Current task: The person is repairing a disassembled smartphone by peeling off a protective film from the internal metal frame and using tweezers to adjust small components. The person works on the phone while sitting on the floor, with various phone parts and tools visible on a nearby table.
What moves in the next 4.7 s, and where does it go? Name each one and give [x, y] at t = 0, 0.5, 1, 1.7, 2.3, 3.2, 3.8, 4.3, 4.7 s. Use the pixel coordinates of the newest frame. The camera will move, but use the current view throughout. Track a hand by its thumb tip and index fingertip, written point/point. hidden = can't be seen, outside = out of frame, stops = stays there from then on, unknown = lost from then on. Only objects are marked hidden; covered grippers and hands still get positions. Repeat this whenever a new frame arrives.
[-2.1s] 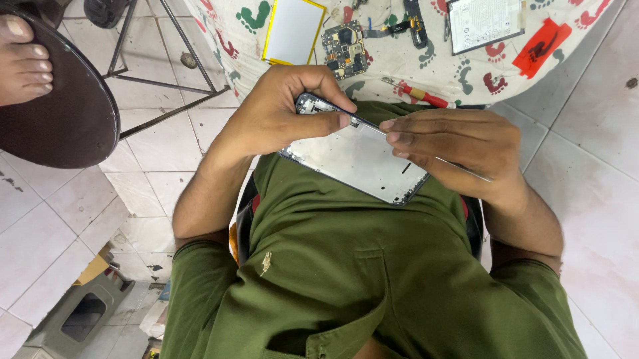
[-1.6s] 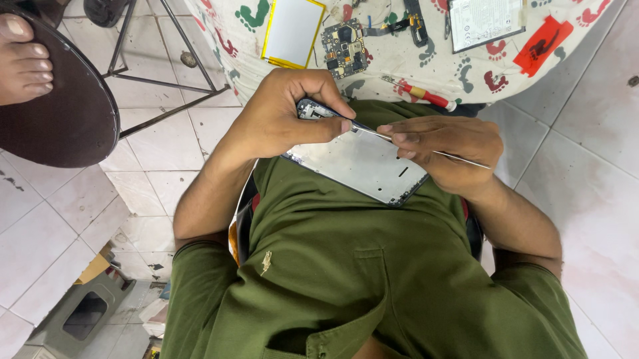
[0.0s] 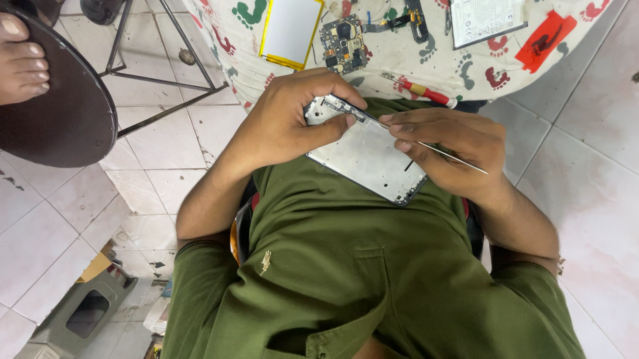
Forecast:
blue smartphone frame with metal plate: [363, 154] [362, 153] [360, 155] [367, 148] [370, 155] [383, 186] [378, 184] stops
metal tweezers: [431, 148] [436, 149] [432, 148] [434, 139] [457, 148] [437, 173] [431, 174] [429, 172] [427, 171]
left hand: [347, 121]/[356, 106] [345, 118]/[354, 105] [348, 116]/[356, 107] [351, 96]/[351, 90] [350, 109]/[350, 102] [372, 186]/[375, 171] [369, 177]/[371, 167] [372, 174]/[370, 165] [359, 162]/[372, 160]
right hand: [399, 139]/[401, 131] [399, 137]/[403, 131] [397, 141]/[400, 137] [403, 134]/[404, 125] [427, 140]/[426, 128] [389, 178]/[402, 164] stops

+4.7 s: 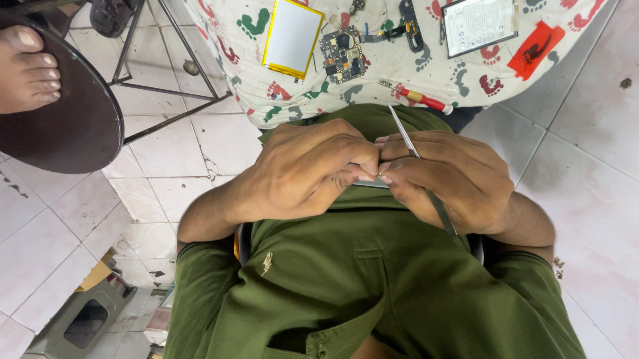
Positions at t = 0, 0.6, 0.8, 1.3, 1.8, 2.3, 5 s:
blue smartphone frame with metal plate: [371, 182] [371, 181] [372, 179] [375, 181] [372, 180] [369, 179] [374, 170]
left hand: [357, 162]/[369, 159] [358, 165]/[371, 159] [369, 169]/[373, 155] [374, 173]/[376, 158] [369, 171]/[374, 155] [360, 168]/[368, 153] [346, 147]/[343, 136]
right hand: [382, 176]/[395, 163] [384, 177]/[395, 165] [387, 173]/[400, 161] [391, 171]/[404, 160] [384, 167]/[398, 154] [380, 164]/[391, 151] unknown

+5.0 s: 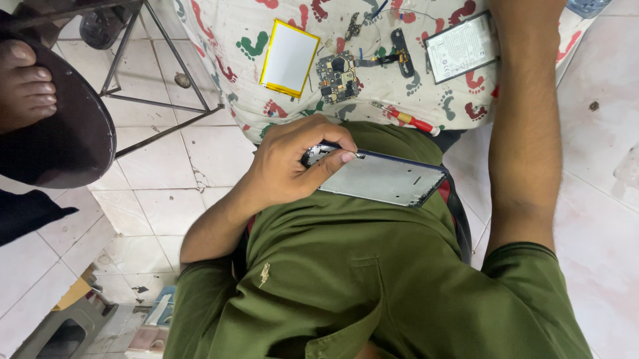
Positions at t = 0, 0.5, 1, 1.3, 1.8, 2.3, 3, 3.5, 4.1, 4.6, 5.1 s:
blue smartphone frame with metal plate: [373, 177] [376, 177] [377, 176] [376, 176] [377, 176] [377, 175] [371, 189] [362, 178] [364, 177] [364, 178] [360, 157]
metal tweezers: hidden hidden [485, 22] [485, 57] [495, 105] [489, 84] [345, 66] [360, 68] [352, 90] [340, 97] [433, 84]
black-edged battery with white label: [462, 47] [462, 47] [462, 47] [461, 53] [458, 92] [448, 85] [454, 86] stops
left hand: [347, 155]/[345, 145] [348, 159]/[346, 150] [350, 160]/[346, 150] [350, 158]/[348, 149] [351, 161]/[349, 153] [350, 159]/[349, 151] [338, 190]/[336, 182] [332, 168]/[330, 160] [333, 164]/[329, 154] [335, 166]/[331, 158] [331, 175]/[334, 172]

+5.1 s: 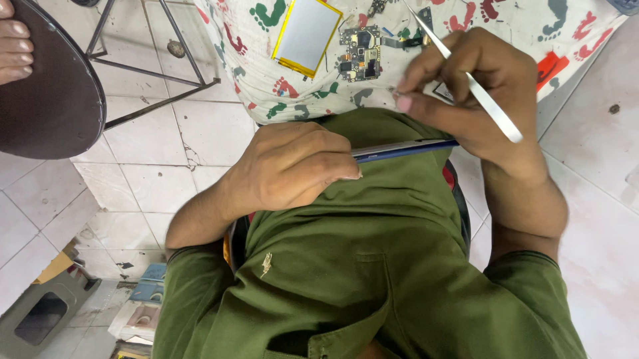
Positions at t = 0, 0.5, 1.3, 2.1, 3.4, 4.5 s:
blue smartphone frame with metal plate: [379, 152] [376, 153] [375, 148] [370, 146] stops
metal tweezers: [467, 78] [456, 159] [448, 158] [428, 123] [434, 156] [408, 151]
left hand: [346, 169]/[351, 166] [359, 177]/[361, 169] [362, 177]/[366, 168] [367, 179]/[369, 172] [365, 175]/[361, 165] [360, 168]/[360, 159]
right hand: [411, 98]/[462, 95] [406, 167]/[447, 178] [397, 168]/[443, 178] [396, 171]/[432, 136] [382, 168]/[390, 155] [387, 156]/[386, 149]

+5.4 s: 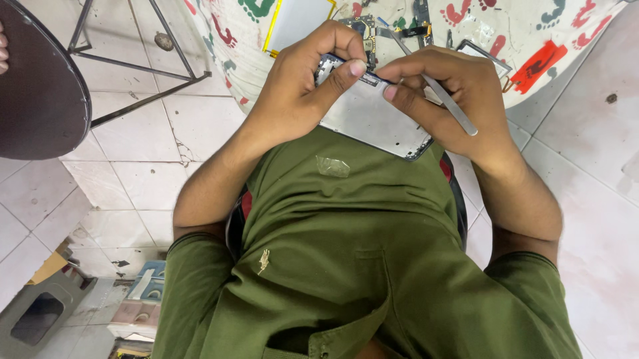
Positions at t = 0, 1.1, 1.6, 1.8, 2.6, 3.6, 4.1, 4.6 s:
blue smartphone frame with metal plate: [371, 114] [372, 124] [372, 124] [374, 124] [380, 108] [376, 121] [375, 133] [363, 131]
metal tweezers: [433, 85] [428, 94] [430, 97] [437, 100] [448, 106] [444, 87] [476, 32] hidden
left hand: [363, 66]/[360, 58] [363, 96]/[365, 85] [362, 97]/[363, 88] [359, 101]/[360, 95] [353, 114]/[351, 108] [363, 104]/[356, 97] [351, 103]/[349, 97] [336, 103]/[334, 96]
right hand: [389, 94]/[387, 78] [387, 103]/[381, 86] [385, 107]/[382, 86] [389, 111]/[388, 89] [405, 105]/[409, 87] [398, 94]/[403, 88] [448, 10]/[446, 9] unknown

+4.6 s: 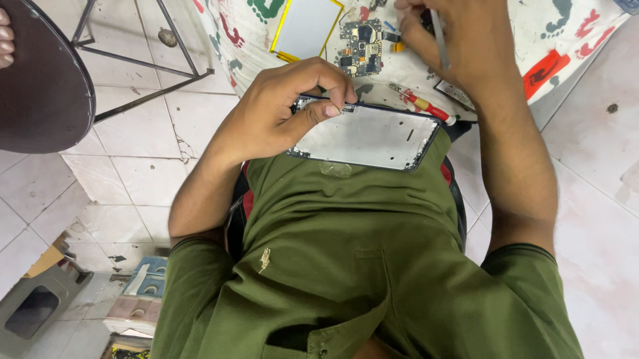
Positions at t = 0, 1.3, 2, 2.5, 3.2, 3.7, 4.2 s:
blue smartphone frame with metal plate: [364, 135] [366, 136] [379, 153] [381, 168] [389, 165] [387, 161] [398, 147]
metal tweezers: hidden [451, 159] [476, 174] [466, 182] [468, 147] [453, 153] [459, 132]
left hand: [338, 107]/[336, 101] [339, 143]/[335, 143] [355, 154]/[355, 161] [361, 190]/[371, 180] [357, 170]/[360, 173] [359, 167]/[364, 171] [378, 165]/[378, 152]

